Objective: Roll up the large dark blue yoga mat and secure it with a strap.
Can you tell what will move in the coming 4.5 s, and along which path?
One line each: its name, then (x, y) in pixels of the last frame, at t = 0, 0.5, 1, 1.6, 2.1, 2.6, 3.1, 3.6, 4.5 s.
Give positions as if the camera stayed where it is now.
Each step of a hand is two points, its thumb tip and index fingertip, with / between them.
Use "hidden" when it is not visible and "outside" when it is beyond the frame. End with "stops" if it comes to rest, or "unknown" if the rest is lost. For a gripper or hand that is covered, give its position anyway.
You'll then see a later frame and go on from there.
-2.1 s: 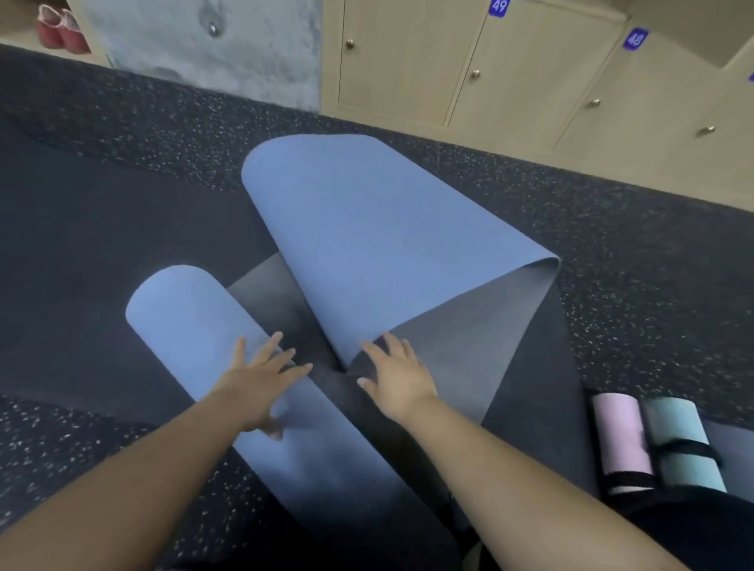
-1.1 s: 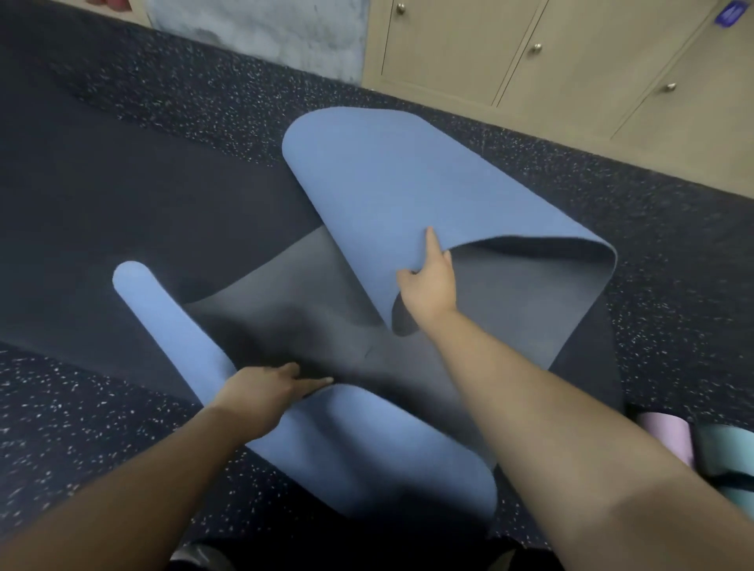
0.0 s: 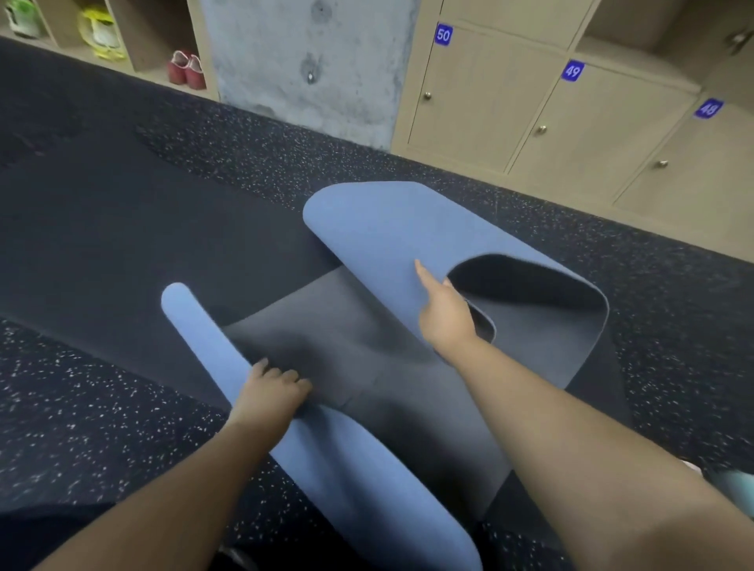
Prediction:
large blue and grey yoga mat: (383, 341) (368, 334) (365, 342) (353, 338) (320, 315) (338, 301) (350, 319) (354, 317) (362, 326)
left hand: (276, 436)/(294, 405) (289, 350)/(278, 328) (261, 345)/(237, 323) (246, 317)/(239, 320) (188, 344)/(186, 356) (300, 379)/(291, 358) (365, 495)/(355, 466) (314, 495)/(332, 455) (327, 483)/(329, 458)
right hand: (434, 303)/(417, 256) (411, 356)/(431, 320) (399, 373)/(419, 343) (406, 373)/(420, 339) (383, 307)/(374, 268) (351, 403)/(351, 368) (374, 520)/(382, 479) (415, 473)/(406, 450) (412, 486)/(415, 451)

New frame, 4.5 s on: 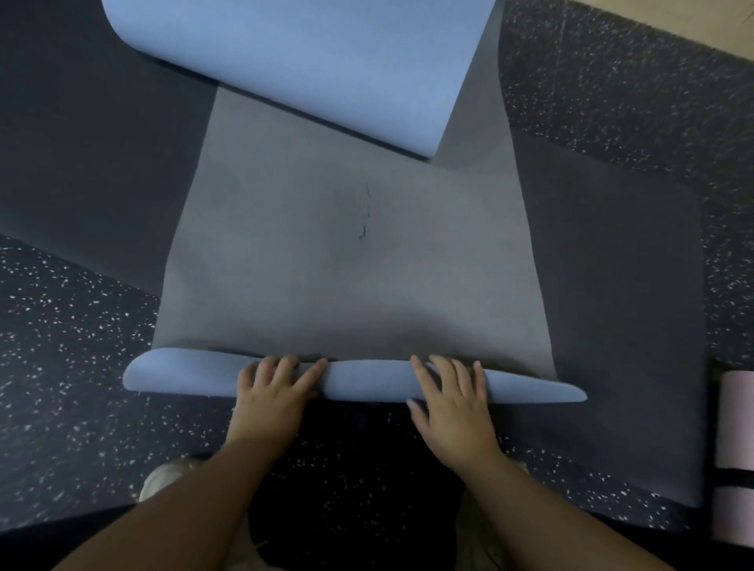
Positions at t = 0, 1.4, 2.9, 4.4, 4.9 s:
large blue and grey yoga mat: (353, 194) (351, 213) (352, 216) (353, 193) (354, 187)
left hand: (309, 390)/(314, 362) (315, 379)/(286, 362) (326, 381)/(327, 357) (369, 358)/(342, 316) (371, 324)/(356, 273)
right hand: (416, 396)/(421, 357) (408, 363)/(431, 364) (409, 364)/(434, 361) (384, 345)/(414, 310) (386, 329)/(406, 289)

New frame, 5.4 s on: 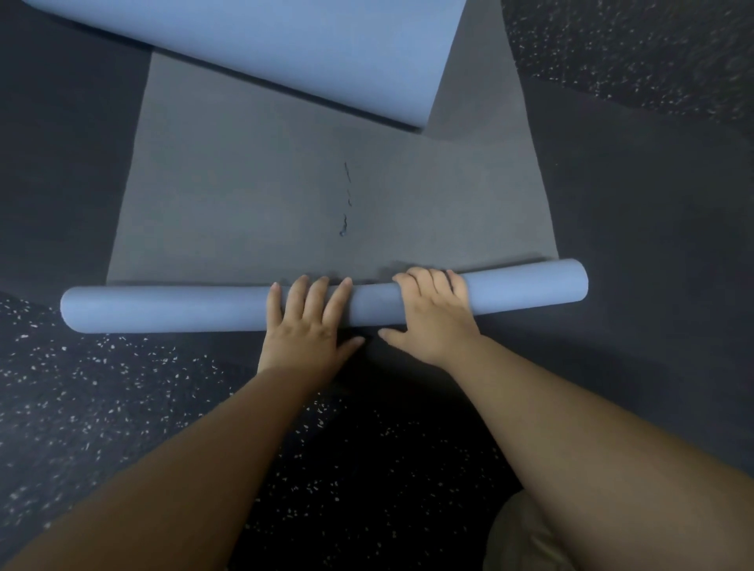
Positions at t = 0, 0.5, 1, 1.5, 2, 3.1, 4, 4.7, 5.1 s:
large blue and grey yoga mat: (330, 159) (329, 146) (316, 169) (308, 196) (309, 204) (308, 188) (317, 163) (317, 177) (313, 175)
left hand: (357, 336)/(337, 281) (325, 316)/(326, 264) (289, 395)/(306, 347) (354, 427)/(316, 378) (355, 390)/(313, 328) (365, 350)/(343, 285) (352, 317)/(338, 238) (329, 392)/(321, 349) (321, 440)/(321, 388)
right hand: (377, 324)/(394, 267) (413, 308)/(423, 268) (397, 385)/(412, 344) (406, 463)/(417, 402) (394, 425)/(422, 355) (391, 356)/(403, 322) (398, 309)/(393, 242) (399, 362)/(402, 300) (402, 296)/(431, 209)

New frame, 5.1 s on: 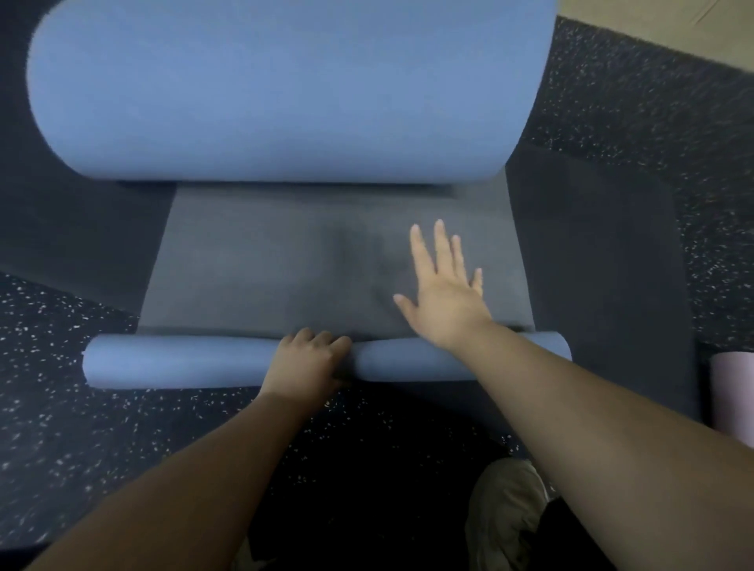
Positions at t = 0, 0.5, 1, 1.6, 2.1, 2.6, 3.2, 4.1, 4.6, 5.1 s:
large blue and grey yoga mat: (330, 200) (331, 200) (328, 198) (328, 187) (331, 189) (324, 228) (319, 256) (324, 248) (320, 232) (334, 207)
left hand: (329, 415)/(330, 369) (361, 350)/(351, 316) (355, 347)/(344, 317) (363, 340)/(351, 264) (318, 351)/(324, 289) (315, 426)/(319, 373) (345, 414)/(335, 365) (326, 439)/(337, 379) (349, 380)/(341, 313) (366, 353)/(343, 299)
right hand: (398, 290)/(419, 225) (403, 364)/(402, 310) (400, 364)/(398, 299) (384, 339)/(386, 271) (403, 354)/(406, 304) (389, 386)/(398, 346) (406, 446)/(398, 397) (398, 412)/(400, 344) (394, 328)/(389, 297) (385, 340)/(390, 287)

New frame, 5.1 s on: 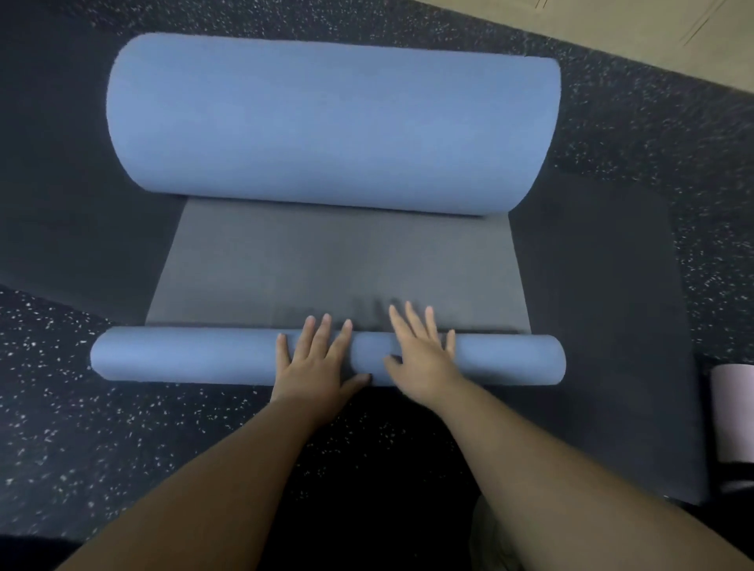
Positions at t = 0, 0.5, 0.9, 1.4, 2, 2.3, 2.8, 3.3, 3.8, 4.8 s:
large blue and grey yoga mat: (336, 224) (333, 223) (332, 218) (332, 206) (330, 238) (334, 282) (344, 274) (355, 246) (356, 235) (359, 222)
left hand: (368, 367)/(345, 314) (367, 330)/(353, 291) (338, 378)/(344, 306) (343, 332)/(354, 260) (334, 364)/(351, 310) (335, 415)/(357, 358) (347, 443)/(362, 367) (360, 402)/(355, 336) (356, 349)/(337, 311) (369, 370)/(361, 304)
right hand: (387, 354)/(392, 301) (393, 375)/(396, 308) (388, 353)/(389, 289) (397, 332)/(392, 268) (406, 370)/(395, 304) (412, 414)/(399, 352) (387, 385)/(401, 310) (395, 405)/(396, 353) (410, 403)/(405, 347) (391, 369)/(392, 291)

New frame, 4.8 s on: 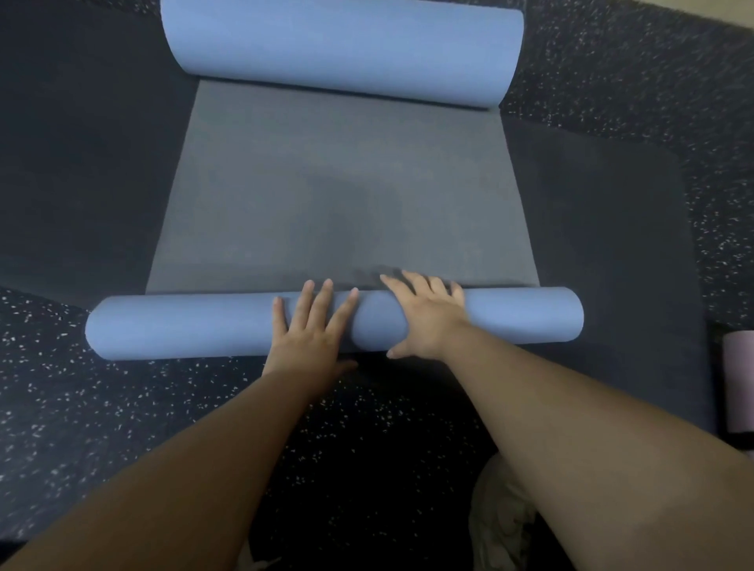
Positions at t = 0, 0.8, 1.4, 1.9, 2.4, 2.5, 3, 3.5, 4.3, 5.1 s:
large blue and grey yoga mat: (344, 194) (343, 180) (342, 173) (346, 214) (347, 252) (345, 253) (347, 240) (348, 217) (342, 197) (347, 191)
left hand: (361, 352)/(349, 284) (356, 323)/(351, 243) (332, 285)/(372, 240) (335, 358)/(370, 301) (345, 403)/(375, 337) (345, 415)/(374, 332) (354, 374)/(350, 340) (380, 358)/(357, 295) (372, 292)/(349, 244) (320, 315)/(344, 253)
right hand: (385, 350)/(383, 267) (377, 335)/(386, 256) (393, 299)/(388, 235) (396, 359)/(385, 296) (410, 401)/(403, 344) (417, 419)/(420, 367) (409, 358)/(409, 312) (412, 299)/(415, 276) (390, 334)/(411, 257) (392, 298)/(402, 237)

